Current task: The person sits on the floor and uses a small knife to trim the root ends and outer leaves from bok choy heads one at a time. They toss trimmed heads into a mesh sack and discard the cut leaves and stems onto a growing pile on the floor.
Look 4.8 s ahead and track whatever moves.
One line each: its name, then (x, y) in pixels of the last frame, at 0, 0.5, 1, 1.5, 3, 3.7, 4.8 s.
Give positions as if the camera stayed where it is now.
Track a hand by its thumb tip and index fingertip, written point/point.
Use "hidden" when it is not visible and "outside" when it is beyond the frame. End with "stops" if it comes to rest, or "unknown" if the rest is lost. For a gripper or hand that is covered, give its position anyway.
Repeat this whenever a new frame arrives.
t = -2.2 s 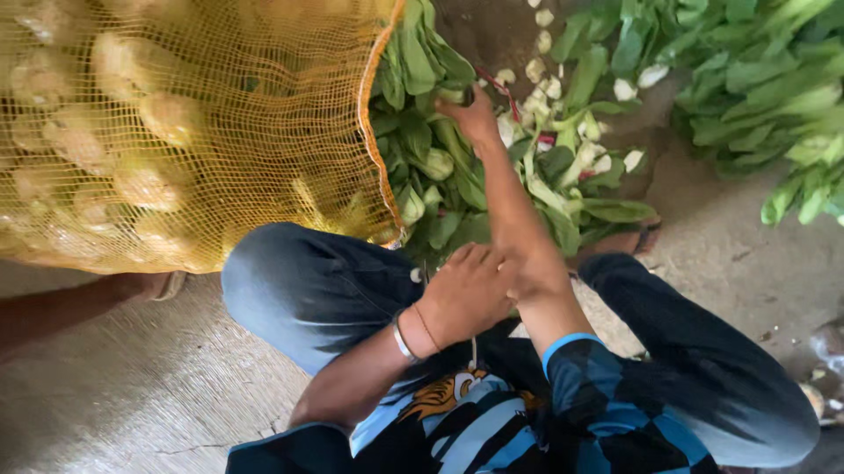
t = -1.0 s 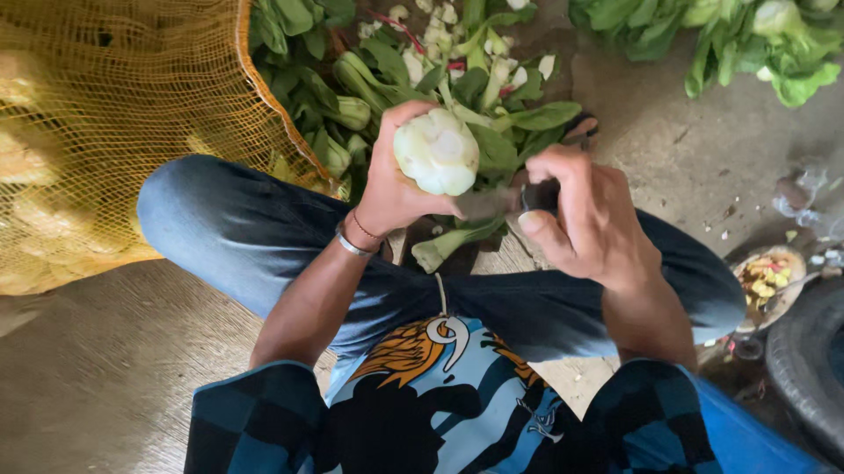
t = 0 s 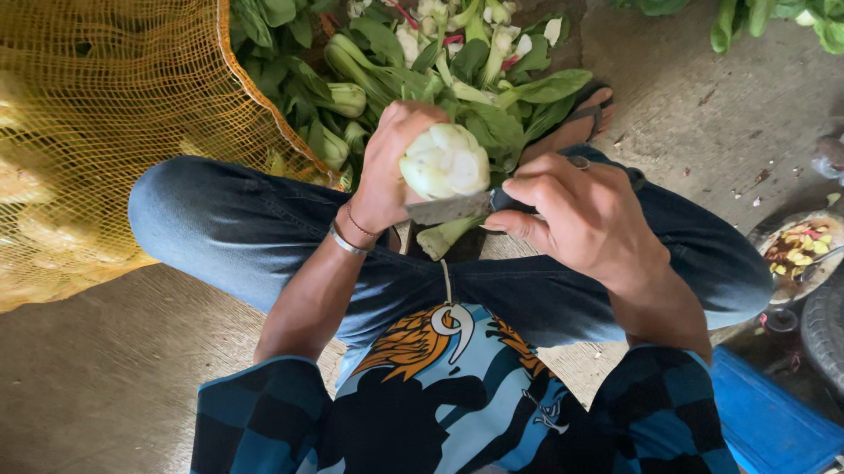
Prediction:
small black-handled knife: (472, 205) (490, 219) (507, 219) (596, 125) (567, 98) (670, 27) (504, 74)
bok choy head: (444, 163) (446, 191) (450, 207) (460, 216) (456, 122) outside hidden
left hand: (464, 186)/(441, 121) (466, 197)/(444, 140) (468, 214)/(452, 164) (476, 225)/(467, 168) (466, 150)/(439, 93) (450, 127)/(409, 75) (401, 69)/(463, 93)
right hand: (489, 226)/(518, 186) (500, 237)/(530, 197) (503, 243)/(535, 202) (578, 138)/(621, 111) (529, 137)/(576, 87) outside (477, 98)/(489, 78)

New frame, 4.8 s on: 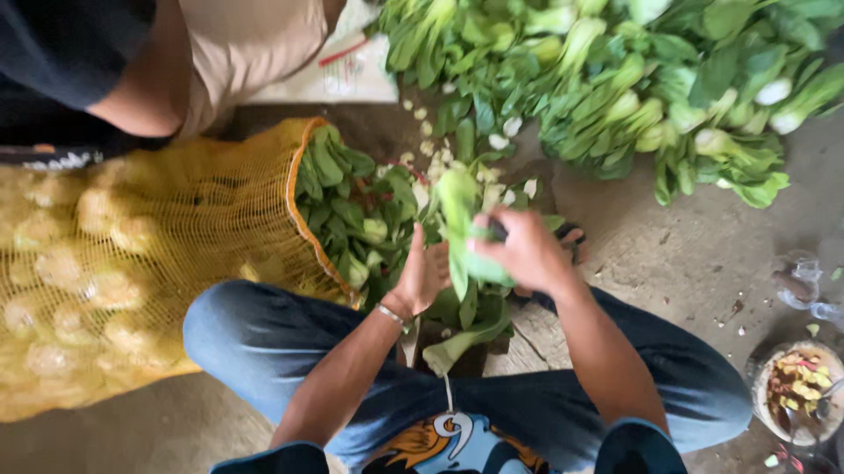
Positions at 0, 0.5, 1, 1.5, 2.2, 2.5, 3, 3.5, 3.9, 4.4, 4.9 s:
small black-handled knife: (493, 230) (498, 299) (475, 302) (505, 269) (481, 262) (523, 261) (542, 272) (466, 312) (458, 333) (497, 304) (457, 363)
bok choy head: (462, 224) (431, 239) (451, 273) (458, 297) (456, 290) (455, 296) (435, 289) (449, 298) (446, 315) (454, 351) (448, 339)
bok choy outer leaf: hidden hidden hidden hidden (473, 339) (548, 329) (509, 274) (494, 263) stops
left hand: (416, 226)/(464, 241) (456, 266)/(440, 228) (471, 300)/(465, 253) (470, 323)/(469, 285) (455, 300)/(464, 260) (464, 325)/(468, 278) (445, 310)/(459, 280) (460, 334)/(465, 292) (450, 357)/(459, 314) (452, 393)/(469, 354) (452, 374)/(464, 337)
right hand: (474, 247)/(483, 233) (498, 325)/(514, 293) (480, 318)/(496, 293) (470, 282)/(487, 250) (455, 290)/(476, 252) (507, 278)/(512, 269) (516, 276)/(532, 261) (470, 323)/(485, 302) (466, 342)/(487, 312) (499, 312)/(511, 296) (467, 374)/(491, 338)

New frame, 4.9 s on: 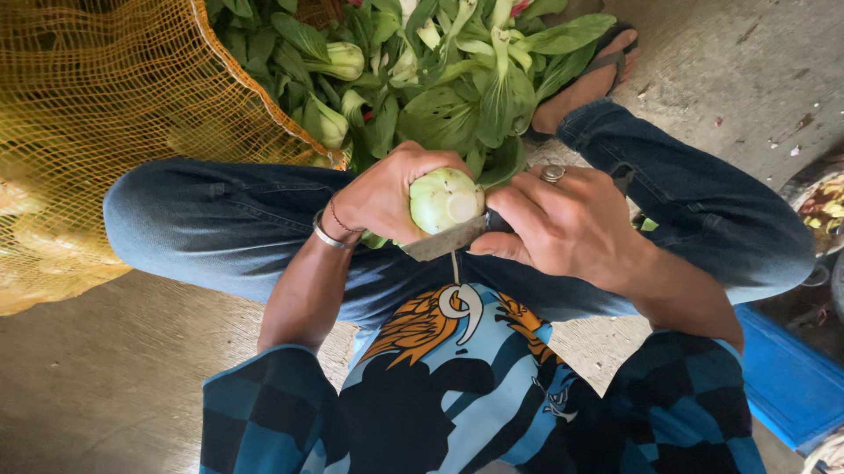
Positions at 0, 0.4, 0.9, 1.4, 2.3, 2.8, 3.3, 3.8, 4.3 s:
small black-handled knife: (455, 234) (482, 166) (457, 225) (540, 140) outside (405, 35) (337, 15) hidden hidden
bok choy head: (444, 201) (457, 227) (449, 195) (458, 192) hidden hidden hidden hidden hidden
bok choy head: (338, 59) (338, 59) (338, 59) (338, 59) (338, 59) (338, 59) (336, 46) (431, 91) (432, 70)
left hand: (451, 242)/(464, 197) (451, 267)/(474, 218) (453, 248)/(469, 181) (461, 230)/(468, 179) (446, 179)/(425, 99) (459, 211)/(440, 169) (453, 193)/(436, 151) (442, 133)/(414, 58) (453, 101)/(420, 38)
right hand: (468, 247)/(499, 199) (500, 169)/(533, 144) (478, 240)/(511, 200) (522, 149)/(526, 121) outside (371, 37)/(372, 28) (327, 64)/outside (418, 71)/(438, 20) (502, 26)/(498, 18)

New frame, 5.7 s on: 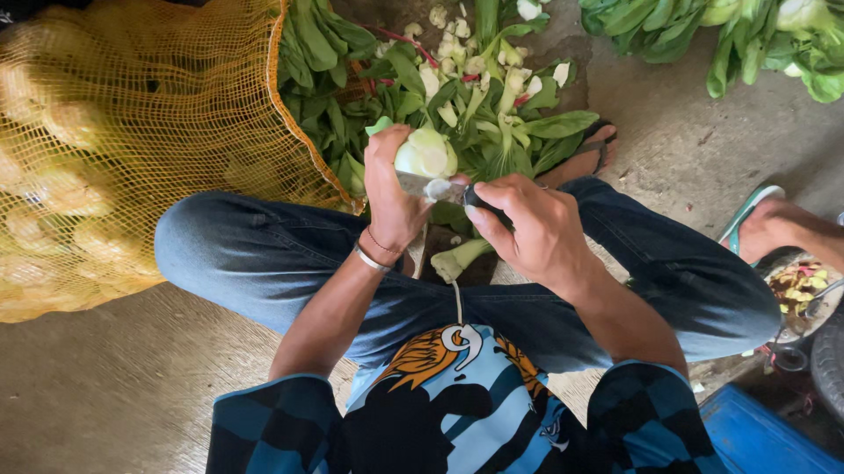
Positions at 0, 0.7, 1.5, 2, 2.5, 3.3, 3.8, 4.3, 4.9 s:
small black-handled knife: (448, 191) (445, 201) (497, 154) (529, 147) (484, 212) (457, 238) (485, 190) (481, 153) (511, 144)
bok choy head: (426, 155) (437, 181) (433, 181) (456, 182) (438, 199) (440, 218) (445, 240) (426, 163) (419, 146)
left hand: (462, 177)/(411, 132) (446, 190)/(418, 151) (470, 223)/(423, 148) (465, 228)/(457, 157) (437, 241)/(463, 191) (450, 266)/(466, 217) (453, 281)/(470, 233) (459, 197)/(419, 140) (433, 155)/(405, 119)
right hand: (470, 211)/(484, 189) (473, 219)/(486, 197) (512, 181)/(522, 168) (479, 211)/(498, 146) (494, 234)/(506, 198) (471, 249)/(497, 219) (489, 202)/(519, 193) (494, 180)/(510, 157) (513, 173)/(537, 143)

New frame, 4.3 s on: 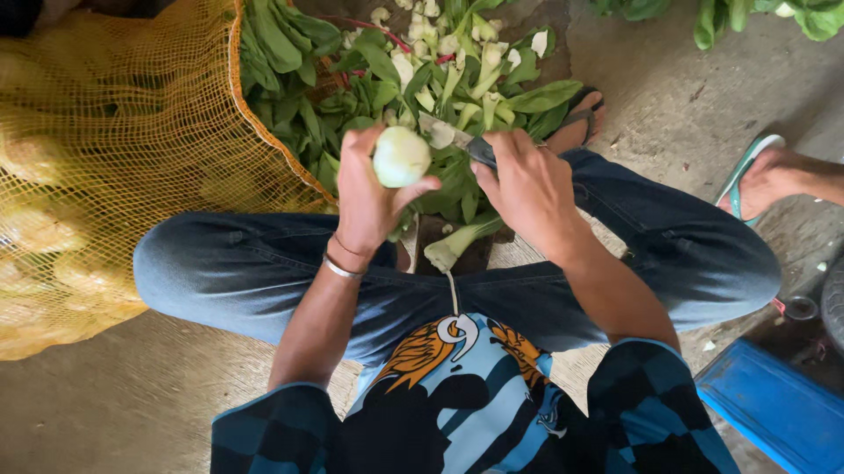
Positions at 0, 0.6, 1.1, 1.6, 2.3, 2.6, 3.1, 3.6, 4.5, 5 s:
small black-handled knife: (459, 138) (489, 126) (490, 232) (540, 45) (339, 160) (341, 144) (487, 130) (464, 153) (442, 214) (442, 216)
bok choy head: (401, 157) (396, 137) (438, 191) hidden hidden hidden hidden hidden hidden hidden
bok choy head: (331, 175) (331, 175) (331, 175) (331, 175) (349, 177) (356, 178) (466, 158) (434, 159) (421, 187) (429, 200)
left hand: (441, 187)/(393, 133) (412, 144)/(379, 110) (398, 123)/(369, 115) (483, 228)/(467, 196) (472, 256)/(459, 239) (456, 218)/(451, 200) (466, 189)/(449, 127) (449, 181)/(424, 129) (450, 229)/(421, 156) (454, 227)/(431, 168)
right hand: (475, 165)/(489, 140) (494, 156)/(515, 122) (462, 184)/(449, 183) outside (342, 196)/(348, 134) (358, 192)/(371, 128) (487, 121)/(476, 143) (479, 180)/(500, 152) (471, 223)/(475, 196) (472, 224)/(480, 198)

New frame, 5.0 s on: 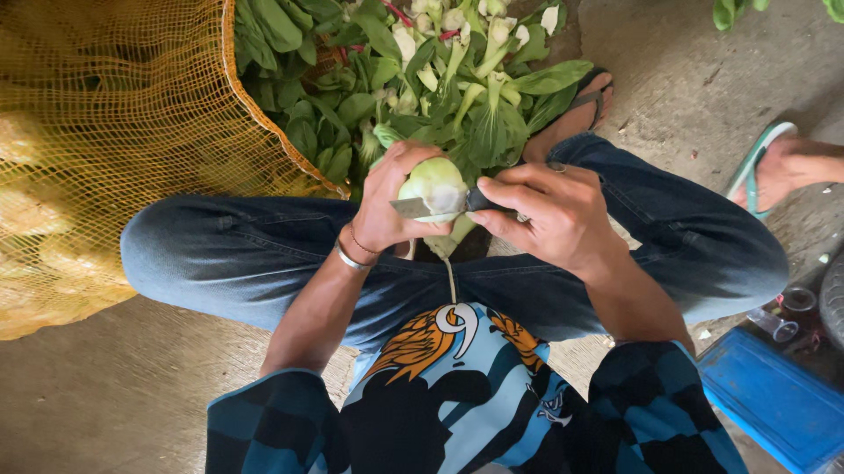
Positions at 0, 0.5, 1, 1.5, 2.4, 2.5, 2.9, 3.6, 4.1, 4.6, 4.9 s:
small black-handled knife: (446, 204) (461, 209) (473, 172) (489, 137) outside (461, 14) (356, 122) (419, 115) (351, 147) (449, 35) (476, 163)
bok choy head: (433, 188) (438, 206) (436, 206) (426, 174) hidden hidden hidden hidden hidden hidden hidden
bok choy head: hidden hidden hidden hidden hidden hidden hidden hidden (332, 141) (390, 47) (416, 87)
left hand: (458, 215)/(435, 152) (459, 235)/(446, 166) (457, 238)/(440, 135) (436, 183)/(434, 102) (430, 137)/(411, 104) (433, 147)/(419, 118) (466, 179)/(451, 141) (482, 203)/(471, 164) (480, 194)/(470, 157) (433, 148)/(436, 140) (356, 90)/(436, 88)
right hand: (477, 214)/(487, 186) (483, 219)/(492, 190) (507, 201)/(501, 181) (466, 193)/(453, 140) outside outside (333, 121)/(344, 117) (396, 125)/(412, 100) (317, 150)/(342, 133) (408, 64)/(423, 56) (447, 151)/(453, 151)

